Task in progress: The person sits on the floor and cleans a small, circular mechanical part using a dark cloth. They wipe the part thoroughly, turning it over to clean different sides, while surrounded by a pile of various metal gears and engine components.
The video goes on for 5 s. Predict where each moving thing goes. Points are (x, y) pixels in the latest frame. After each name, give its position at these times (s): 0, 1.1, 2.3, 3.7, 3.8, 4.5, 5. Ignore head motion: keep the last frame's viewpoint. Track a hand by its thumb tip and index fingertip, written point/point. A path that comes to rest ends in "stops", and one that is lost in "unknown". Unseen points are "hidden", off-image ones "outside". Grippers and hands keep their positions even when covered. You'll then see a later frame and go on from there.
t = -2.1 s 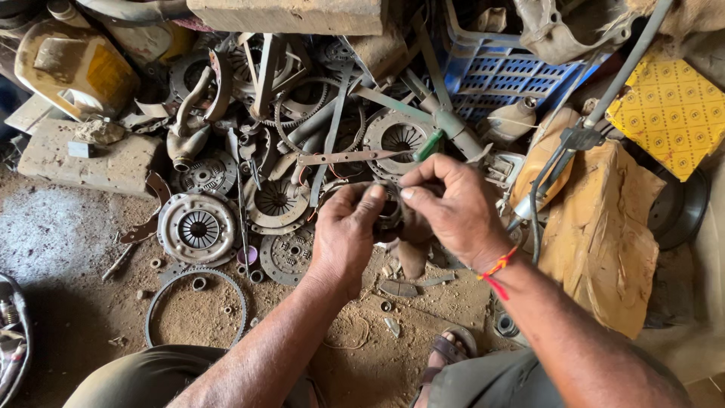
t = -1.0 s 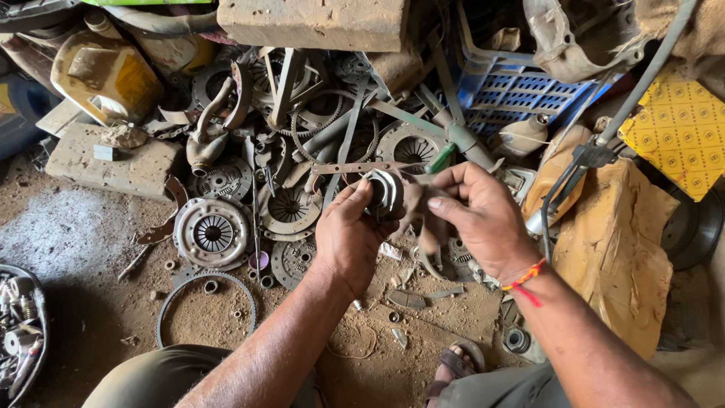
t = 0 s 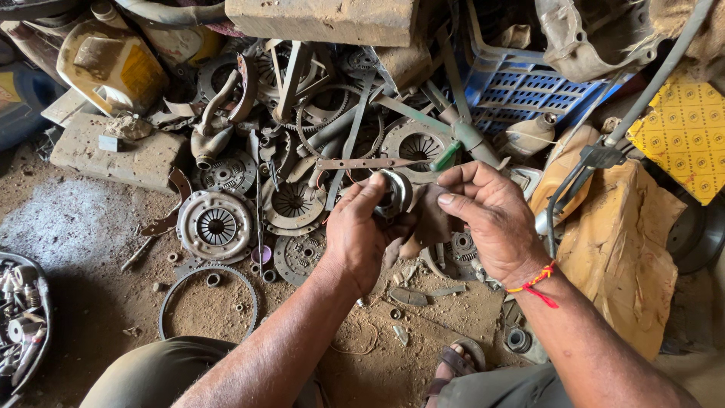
small round metal bearing: (391, 194) (386, 197) (393, 225) (397, 223) (398, 221) (422, 237) (390, 191)
dark brown cloth rag: (428, 221) (430, 210) (414, 233) (444, 229) (436, 237) (434, 259) (426, 269)
left hand: (373, 176)/(388, 185) (363, 175)/(387, 187) (381, 191)/(405, 203) (368, 181)/(396, 195) (368, 179)/(398, 191) (417, 196)/(423, 219) (380, 159)/(376, 160)
right hand: (444, 199)/(442, 182) (453, 193)/(447, 179) (416, 211)/(421, 206) (452, 181)/(451, 179) (433, 194)/(432, 198) (432, 198)/(433, 202) (432, 194)/(422, 196)

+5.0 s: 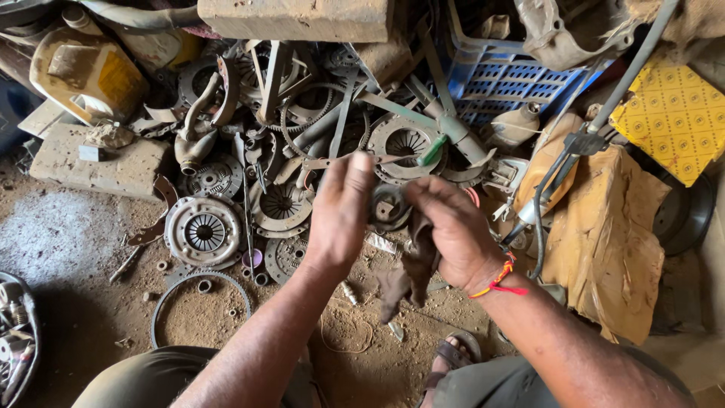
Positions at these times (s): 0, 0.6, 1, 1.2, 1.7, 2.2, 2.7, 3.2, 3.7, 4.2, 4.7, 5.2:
small round metal bearing: (372, 187) (361, 191) (373, 201) (378, 203) (381, 215) (403, 222) (372, 193) (377, 203) (389, 207) (360, 173) (371, 185) (380, 190)
dark brown cloth rag: (412, 264) (404, 252) (419, 221) (409, 228) (409, 245) (420, 257) (399, 258) (406, 235) (423, 240) (414, 263) (438, 224) (421, 216)
left hand: (358, 156)/(358, 157) (330, 165)/(360, 175) (344, 175)/(372, 183) (355, 179)/(384, 186) (368, 176)/(382, 207) (393, 187)/(403, 196) (370, 186)/(373, 171) (378, 210)/(374, 197) (402, 210)/(399, 199) (357, 161)/(355, 161) (363, 175)/(364, 168) (372, 176)/(374, 173)
right hand: (415, 189)/(405, 191) (416, 192)/(404, 186) (424, 194)/(419, 175) (398, 208)/(394, 201) (396, 215)/(400, 210) (415, 194)/(415, 198) (392, 215)/(387, 224) (397, 200)/(388, 199) (402, 192)/(400, 190) (399, 211)/(397, 210) (446, 168)/(441, 162) (434, 177)/(427, 170)

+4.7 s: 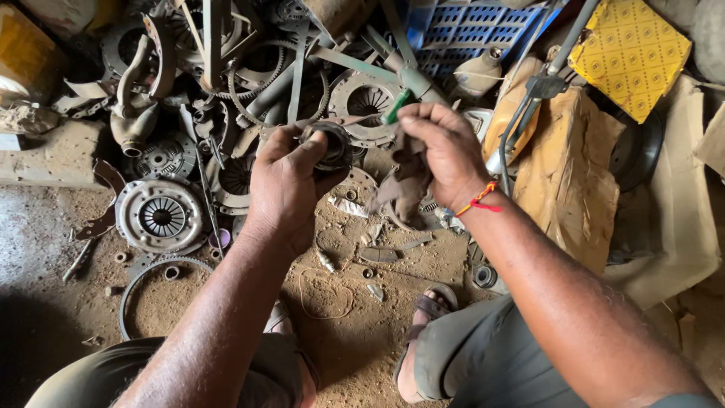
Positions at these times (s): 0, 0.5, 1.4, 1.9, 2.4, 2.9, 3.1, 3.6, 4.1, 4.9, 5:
small round metal bearing: (327, 146) (337, 150) (331, 164) (352, 173) (355, 172) (356, 182) (357, 179) (355, 180) (340, 170) (350, 193) (346, 190)
dark brown cloth rag: (403, 181) (385, 174) (392, 181) (384, 181) (391, 188) (393, 200) (413, 205) (391, 176) (390, 186) stops
left hand: (316, 136)/(318, 128) (326, 135)/(330, 132) (314, 141)/(325, 129) (349, 166)/(354, 145) (356, 165)/(363, 149) (351, 173)/(361, 149) (353, 172)/(368, 148) (347, 176)/(356, 131) (321, 166)/(320, 98) (337, 185)/(339, 125) (331, 182)/(335, 127)
right hand: (406, 121)/(401, 115) (395, 131)/(386, 124) (393, 130)/(386, 122) (374, 141)/(372, 138) (375, 134)/(376, 135) (377, 164)/(381, 161) (396, 186)/(396, 178) (388, 146)/(367, 133) (381, 161)/(366, 149) (371, 177)/(372, 176) (368, 169)/(371, 169)

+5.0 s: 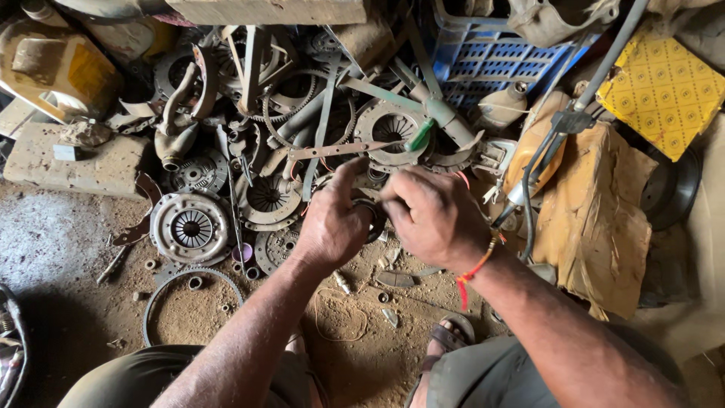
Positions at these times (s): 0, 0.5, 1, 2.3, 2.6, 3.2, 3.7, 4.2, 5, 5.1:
small round metal bearing: (368, 218) (370, 207) (370, 212) (373, 188) (372, 179) (362, 171) (357, 181) (357, 192) (360, 171) (358, 171)
dark brown cloth rag: (408, 217) (426, 229) (409, 226) (398, 218) (413, 180) (379, 219) (373, 192) (370, 223) (382, 206) (381, 204)
left hand: (354, 209)/(361, 156) (358, 201)/(357, 140) (357, 202)/(362, 144) (370, 195)/(356, 148) (352, 176)/(356, 159) (336, 165)/(351, 148) (340, 168)/(353, 161) (340, 177)/(343, 171) (339, 173)/(345, 150) (344, 178)/(345, 147)
right hand: (391, 200)/(394, 199) (409, 171)/(410, 171) (395, 202)/(398, 195) (424, 167)/(417, 160) (438, 150)/(435, 148) (400, 182)/(396, 166) (372, 201)/(364, 192) (364, 216)/(371, 192) (417, 169)/(413, 160) (419, 170)/(415, 160)

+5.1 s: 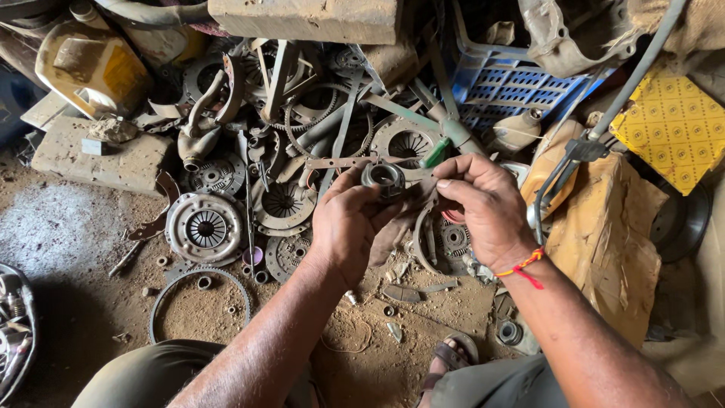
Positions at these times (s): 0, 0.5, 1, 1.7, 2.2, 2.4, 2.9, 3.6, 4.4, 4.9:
small round metal bearing: (383, 181) (387, 183) (394, 194) (396, 197) (397, 200) (390, 199) (396, 197) (392, 203) (423, 244) (424, 242)
dark brown cloth rag: (403, 215) (430, 209) (413, 253) (419, 234) (405, 245) (404, 233) (406, 243) (428, 217) (432, 269) (450, 305)
left hand: (370, 187)/(372, 158) (381, 185)/(370, 158) (387, 186)/(389, 162) (397, 198)/(394, 171) (401, 203)/(395, 177) (396, 202)/(389, 177) (404, 208)/(393, 173) (403, 219)/(394, 177) (434, 264)/(428, 240) (433, 269)/(442, 247)
right hand: (442, 184)/(439, 175) (457, 180)/(444, 172) (415, 201)/(416, 192) (417, 201)/(423, 178) (414, 204)/(420, 182) (410, 207)/(413, 183) (415, 201)/(421, 174) (416, 210)/(412, 200) (432, 188)/(435, 188) (460, 164)/(460, 166)

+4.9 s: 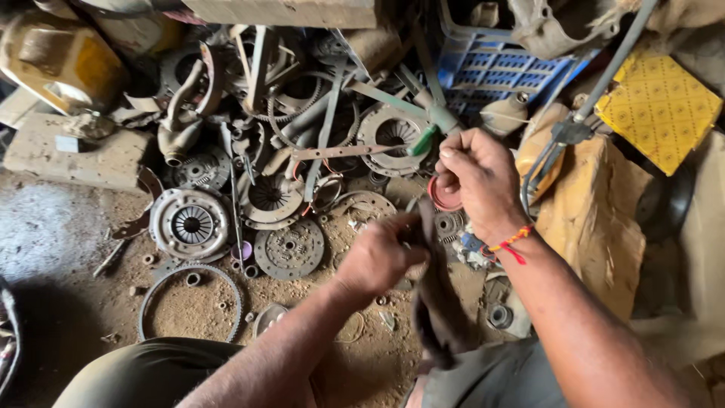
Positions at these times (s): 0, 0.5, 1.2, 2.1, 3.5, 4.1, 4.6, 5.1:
small round metal bearing: (412, 230) (386, 201) (407, 208) (349, 184) (373, 184) (367, 193) (370, 184) (371, 188)
dark brown cloth rag: (438, 292) (405, 213) (416, 204) (379, 212) (393, 210) (381, 209) (397, 206) (399, 205)
left hand: (422, 257)/(430, 234) (402, 220)/(393, 184) (420, 221)/(411, 199) (349, 165)/(342, 148) (357, 177)/(368, 161) (359, 179)/(358, 169) (368, 180)/(359, 168) (368, 187)/(357, 172)
right hand: (446, 149)/(446, 152) (398, 194)/(403, 187) (411, 177)/(420, 176) (391, 193)/(394, 196) (414, 177)/(401, 172) (385, 206)/(376, 193) (387, 200)/(389, 189) (390, 200)/(390, 196)

